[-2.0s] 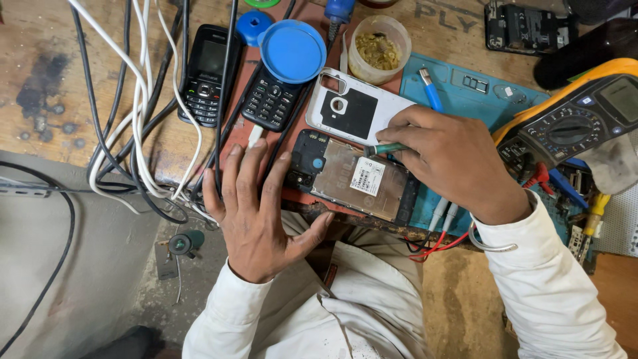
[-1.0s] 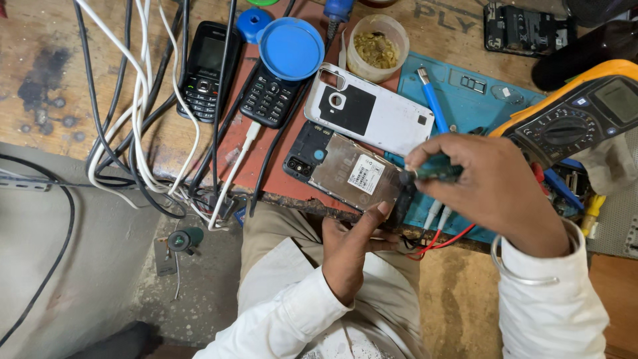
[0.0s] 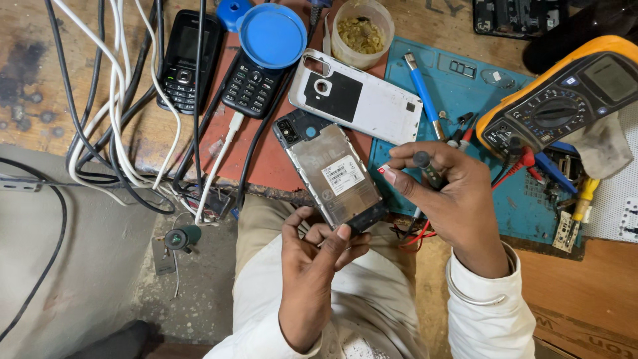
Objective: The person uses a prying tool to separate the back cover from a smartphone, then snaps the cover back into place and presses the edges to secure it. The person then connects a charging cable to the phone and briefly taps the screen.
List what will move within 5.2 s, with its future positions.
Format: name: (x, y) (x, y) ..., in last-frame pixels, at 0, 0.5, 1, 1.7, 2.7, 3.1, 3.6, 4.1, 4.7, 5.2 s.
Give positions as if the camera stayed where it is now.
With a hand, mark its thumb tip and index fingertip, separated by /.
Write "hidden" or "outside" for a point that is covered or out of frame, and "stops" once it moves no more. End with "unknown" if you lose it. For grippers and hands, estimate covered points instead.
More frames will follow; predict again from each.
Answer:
smartphone body: (331, 172) (315, 200) (300, 238) (311, 255) (312, 262) (324, 269) (339, 261) (293, 243) (309, 211) (321, 223)
green precision screwdriver: (432, 174) (391, 170) (381, 185) (397, 179) (388, 191) (401, 199) (394, 196) (429, 96) (377, 140) (411, 168)
small red SIM card: (381, 171) (365, 168) (339, 188) (348, 204) hidden hidden hidden (312, 185) (329, 150) (340, 170)
left hand: (336, 232)/(315, 212) (317, 231)/(321, 215) (301, 279)/(304, 250) (298, 299)/(307, 260) (302, 305)/(301, 257) (314, 309)/(314, 261) (337, 304)/(343, 265) (303, 286)/(297, 243) (319, 254)/(313, 208) (328, 223)/(328, 198)
right hand: (390, 175)/(393, 157) (368, 172)/(364, 158) (348, 192)/(347, 179) (357, 208)/(368, 186) (354, 220)/(351, 194) (362, 226)/(359, 201) (357, 219)/(366, 201) (398, 117)/(421, 98) (384, 145)/(384, 131) (395, 174)/(400, 174)

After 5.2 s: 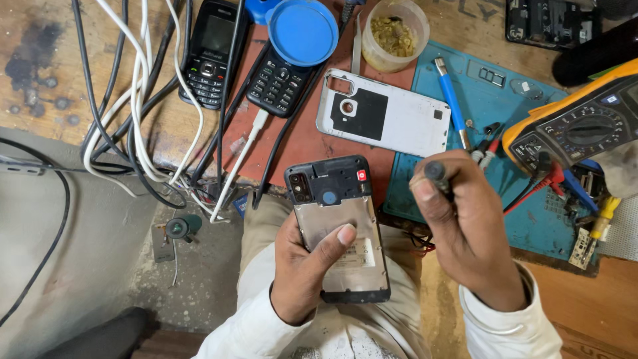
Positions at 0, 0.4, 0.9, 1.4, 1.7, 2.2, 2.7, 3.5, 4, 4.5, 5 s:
smartphone body: (338, 228) (333, 214) (342, 193) stops
green precision screwdriver: (440, 181) (415, 194) (389, 175) (432, 137) (464, 150) (443, 159) (438, 158) (424, 146) (413, 130) (401, 115) (420, 123)
small red SIM card: (362, 176) (352, 153) (352, 133) (340, 124) (339, 124) (337, 123) (338, 123) (340, 123) (335, 122) (335, 124) (339, 124)
left hand: (348, 230)/(346, 203) (345, 213)/(344, 193) (360, 190)/(353, 172) (349, 177)/(332, 155) (347, 176)/(328, 150) stops
right hand: (423, 186)/(425, 185) (396, 195)/(393, 197) (377, 174)/(395, 165) (425, 156)/(418, 143) (449, 159)/(542, 140) (433, 168)/(516, 168) (426, 165)/(504, 168) (399, 159)/(478, 128) (388, 152)/(462, 94) (380, 140)/(452, 82) (384, 144)/(461, 83)

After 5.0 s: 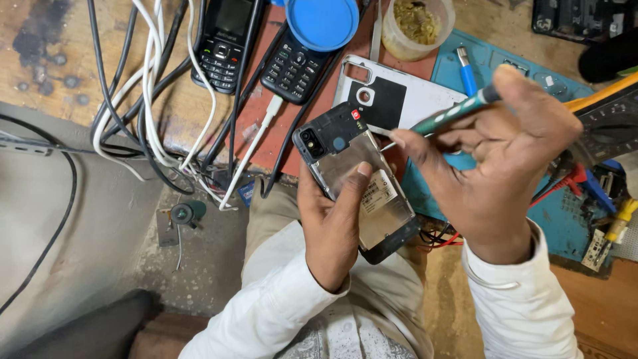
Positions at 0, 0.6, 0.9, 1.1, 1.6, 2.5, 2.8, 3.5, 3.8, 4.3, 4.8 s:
smartphone body: (356, 182) (363, 202) (367, 214) (363, 213) (326, 210) (336, 142) (347, 134) (371, 167) (374, 185) (361, 135) (369, 172)
light blue phone back cover with white inside: (399, 100) (399, 100) (399, 100) (399, 100) (399, 102) (346, 144) (356, 137) (383, 166) (388, 184) (402, 116) (386, 150)
green precision screwdriver: (446, 117) (445, 128) (448, 138) (446, 134) (505, 37) stops
small red SIM card: (355, 115) (390, 144) (394, 151) (396, 158) (336, 144) hidden hidden hidden hidden hidden hidden
left hand: (362, 168)/(343, 138) (375, 197)/(366, 160) (378, 211)/(369, 167) (374, 207)/(365, 164) (290, 179)/(335, 156) (294, 123)/(338, 86) (315, 133)/(353, 87) (254, 89)/(283, 134) (280, 88)/(284, 145) (389, 138)/(370, 108) (393, 187)/(400, 154)
right hand: (403, 137)/(494, 76) (419, 140)/(435, 70) (403, 164)/(419, 93) (422, 146)/(429, 100) (417, 129)/(427, 72) (355, 220)/(356, 173) (398, 190)/(410, 150) (459, 191)/(442, 172) (451, 210)/(437, 182) (416, 210)/(415, 187) (411, 195)/(429, 160)

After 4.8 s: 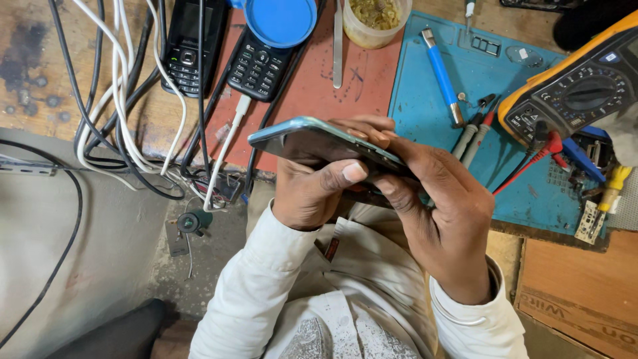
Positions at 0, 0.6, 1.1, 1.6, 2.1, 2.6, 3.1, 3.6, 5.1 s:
smartphone body: (334, 158) (329, 140) (328, 139) (337, 139) (362, 144) (342, 146) (368, 138) (451, 176) (343, 168)
light blue phone back cover with white inside: (334, 132) (342, 121) (351, 124) (345, 131) (362, 138) (341, 141) (369, 135) (452, 166) (339, 164)
left hand: (355, 169)/(363, 137) (361, 158)/(306, 100) (366, 163)/(293, 86) (366, 162)/(287, 88) (344, 146)/(280, 70) (319, 155)/(313, 136) (342, 150)/(344, 123) (378, 181)/(375, 156) (298, 184)/(284, 150)
right hand: (378, 176)/(393, 141) (386, 189)/(393, 158) (373, 198)/(391, 151) (377, 178)/(387, 144) (388, 170)/(396, 138) (368, 148)/(365, 121) (439, 146)/(442, 124) (471, 160)/(464, 141) (401, 145)/(394, 126)

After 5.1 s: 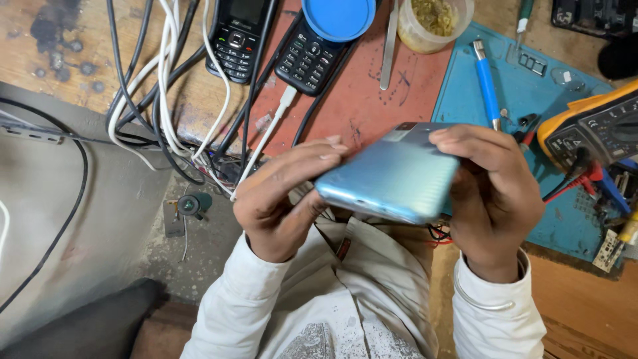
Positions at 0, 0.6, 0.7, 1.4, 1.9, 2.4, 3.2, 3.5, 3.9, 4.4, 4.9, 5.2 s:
smartphone body: (389, 177) (439, 182) (442, 181) (371, 107) (371, 104) (378, 96) (378, 102) (377, 102) (377, 101) (385, 105) (371, 102) (358, 104)
light blue phone back cover with white inside: (389, 173) (457, 187) (458, 186) (374, 109) (375, 105) (383, 98) (536, 79) (545, 79) (541, 78) (547, 81) (513, 70) (458, 106)
small red SIM card: hidden hidden hidden hidden hidden hidden (384, 27) (383, 27) (383, 27) (405, 24) (376, 18) (356, 21)
left hand: (342, 188)/(335, 152) (412, 200)/(409, 170) (407, 195)/(406, 158) (305, 93)/(387, 58) (324, 93)/(382, 52) (305, 95)/(364, 71) (283, 97)/(387, 54) (283, 97)/(383, 54) (284, 99)/(383, 55) (274, 87)/(400, 40) (264, 101)/(385, 44) (256, 111)/(367, 37)
right hand: (447, 159)/(447, 140) (463, 197)/(488, 169) (472, 194)/(491, 171) (378, 223)/(434, 160) (398, 186)/(429, 137) (412, 183)/(457, 118) (589, 118)/(599, 100) (595, 122)/(601, 98) (595, 118)/(604, 103) (602, 119)/(607, 101) (557, 120)/(575, 100) (486, 148)/(507, 130)

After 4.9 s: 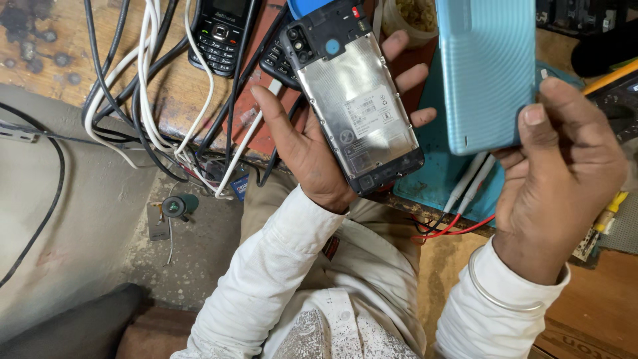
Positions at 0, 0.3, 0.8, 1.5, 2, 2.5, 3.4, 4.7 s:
smartphone body: (353, 96) (341, 98) (340, 95) (320, 93) (305, 81) (320, 96) (315, 95) (330, 95)
light blue phone back cover with white inside: (486, 62) (436, 98) (424, 97) (424, 97) (424, 97) (424, 97) (424, 105) (329, 91)
small red SIM card: (356, 12) (337, 16) (334, 19) (301, 20) (304, 18) (298, 25) (292, 26) hidden
left hand: (247, 95)/(366, 38) (238, 105)/(348, 32) (242, 102)/(341, 41) (241, 112)/(321, 55) (245, 114)/(317, 61) (240, 130)/(311, 49) (230, 129)/(306, 47) (270, 96)/(325, 49)
right hand: (530, 113)/(545, 93) (465, 141)/(484, 124) (396, 174)/(390, 155) (421, 142)/(409, 100) (297, 135)/(319, 22) (442, 122)/(473, 77) (402, 165)/(451, 109) (351, 169)/(362, 106)

